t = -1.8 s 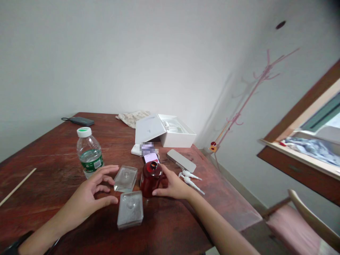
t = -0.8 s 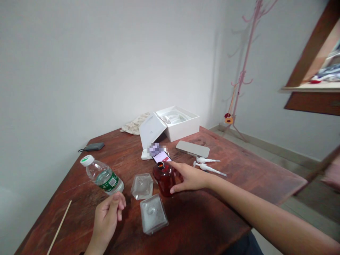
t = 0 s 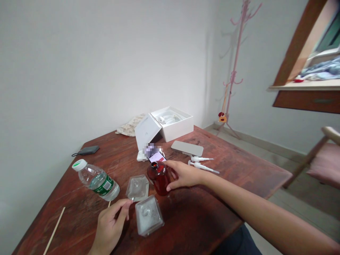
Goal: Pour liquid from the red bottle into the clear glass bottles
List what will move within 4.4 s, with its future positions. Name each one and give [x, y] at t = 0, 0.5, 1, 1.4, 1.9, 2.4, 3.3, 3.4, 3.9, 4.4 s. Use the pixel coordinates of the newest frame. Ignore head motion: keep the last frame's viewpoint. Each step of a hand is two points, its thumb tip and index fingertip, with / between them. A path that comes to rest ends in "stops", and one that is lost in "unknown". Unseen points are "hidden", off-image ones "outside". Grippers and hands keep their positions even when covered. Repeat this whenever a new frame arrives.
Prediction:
left hand: [128, 202]/[133, 205] [127, 206]/[133, 212] [132, 204]/[130, 216] [128, 200]/[131, 208] [124, 202]/[128, 210] [136, 206]/[131, 182] [139, 202]/[128, 180] [139, 202]/[126, 179] [138, 202]/[130, 181] [137, 202]/[130, 182]
right hand: [167, 194]/[156, 166] [167, 194]/[157, 169] [167, 193]/[158, 171] [167, 190]/[159, 170] [168, 188]/[164, 173] [166, 191]/[164, 174] [164, 192]/[164, 176] [164, 191]/[164, 176] [164, 189]/[168, 182] [165, 184]/[169, 181]

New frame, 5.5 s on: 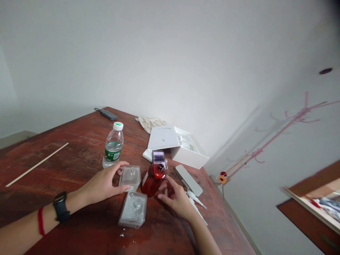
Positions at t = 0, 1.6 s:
red bottle: [154, 179] [165, 174]
clear square glass bottle: [130, 178] [155, 206]
left hand: [128, 185]/[128, 167] [125, 236]/[142, 181]
right hand: [158, 195]/[158, 180] [157, 234]/[158, 192]

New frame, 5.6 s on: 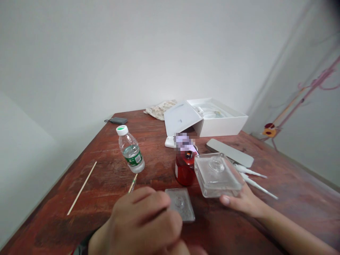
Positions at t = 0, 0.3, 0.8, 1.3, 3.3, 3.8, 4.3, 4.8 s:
red bottle: [185, 169] [185, 169] [186, 166] [164, 153] [154, 151] stops
clear square glass bottle: [217, 176] [219, 180] [218, 185] [217, 186] hidden [204, 175] [214, 193] [222, 199]
left hand: [183, 215]/[172, 246] [171, 163]/[175, 173] [193, 190]/[188, 148] [169, 158]/[157, 138] [160, 202]/[172, 193] [176, 231]/[174, 190] [173, 223]/[172, 184] [170, 216]/[170, 186]
right hand: [217, 200]/[203, 161] [231, 212]/[200, 168] [237, 230]/[197, 168] [231, 224]/[202, 170] unknown

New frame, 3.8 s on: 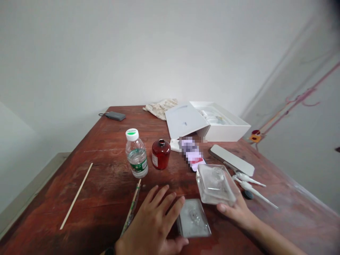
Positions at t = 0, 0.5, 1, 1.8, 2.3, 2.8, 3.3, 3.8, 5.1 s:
clear square glass bottle: [215, 185] [231, 208] [240, 215] [238, 218] [237, 219] [236, 226] [236, 215] stops
clear square glass bottle: [193, 218] [193, 218] [193, 218] [188, 213] [190, 218] [191, 215] [192, 220] [191, 221] [196, 219]
left hand: [187, 245]/[185, 200] [182, 235]/[184, 195] [178, 226]/[181, 196] [181, 227]/[182, 189] [179, 227]/[182, 190] [180, 230]/[179, 188] [185, 236]/[182, 190] [189, 241]/[182, 196] [172, 185]/[164, 162]
right hand: [215, 204]/[207, 172] [235, 231]/[218, 193] [245, 239]/[227, 197] [236, 244]/[232, 202] [233, 243]/[229, 202] [230, 253]/[230, 206] [234, 240]/[230, 200] [235, 242]/[235, 199] [242, 241]/[236, 201]

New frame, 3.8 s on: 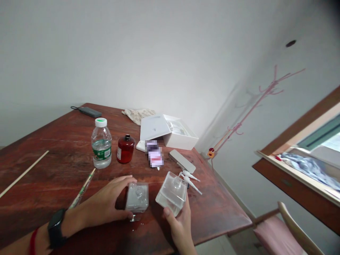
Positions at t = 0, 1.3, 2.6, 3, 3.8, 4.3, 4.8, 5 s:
red bottle: [126, 149] [126, 149] [132, 149] [136, 227] [147, 215] [142, 191] [144, 193] [146, 195]
clear square glass bottle: [172, 193] [169, 192] [172, 192] [171, 192] [175, 190] [174, 191] [179, 196] [179, 193]
clear square glass bottle: [137, 198] [128, 174] stops
left hand: [132, 215]/[136, 182] [127, 166]/[125, 148] [140, 153]/[129, 133] [131, 244]/[135, 185] [144, 239]/[147, 187] [143, 206]/[142, 170] [145, 207]/[146, 177] [147, 213]/[149, 179]
right hand: [164, 208]/[175, 184] [167, 205]/[174, 183] [170, 205]/[174, 181] [167, 203]/[174, 183] [174, 197]/[178, 182] [172, 200]/[177, 182] [184, 205]/[180, 184] [186, 205]/[181, 180]

